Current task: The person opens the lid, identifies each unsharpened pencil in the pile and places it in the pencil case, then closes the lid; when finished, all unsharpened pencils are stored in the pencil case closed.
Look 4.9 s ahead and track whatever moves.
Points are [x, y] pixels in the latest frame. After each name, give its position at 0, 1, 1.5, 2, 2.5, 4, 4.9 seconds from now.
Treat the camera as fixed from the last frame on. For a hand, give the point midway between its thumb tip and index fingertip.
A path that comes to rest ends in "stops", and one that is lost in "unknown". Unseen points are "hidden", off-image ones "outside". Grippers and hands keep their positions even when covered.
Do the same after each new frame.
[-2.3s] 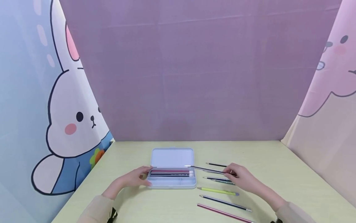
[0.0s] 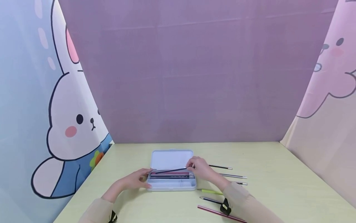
right hand: [186, 168] [182, 172] [184, 171] [186, 169] [190, 170] [217, 199] [231, 221]

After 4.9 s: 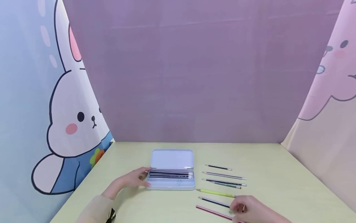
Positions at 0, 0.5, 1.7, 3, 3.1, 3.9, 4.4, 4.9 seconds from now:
red striped unsharpened pencil: [221, 214] [221, 214] [217, 185] [175, 165] [172, 166] [170, 174] stops
right hand: [231, 215] [235, 221] [229, 191] [186, 167] [184, 168] [179, 174] [179, 169] [184, 150]

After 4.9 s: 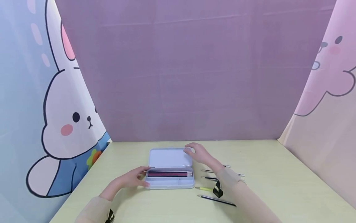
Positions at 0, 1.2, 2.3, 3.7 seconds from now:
right hand: [183, 149] [189, 154] [186, 175] [185, 174]

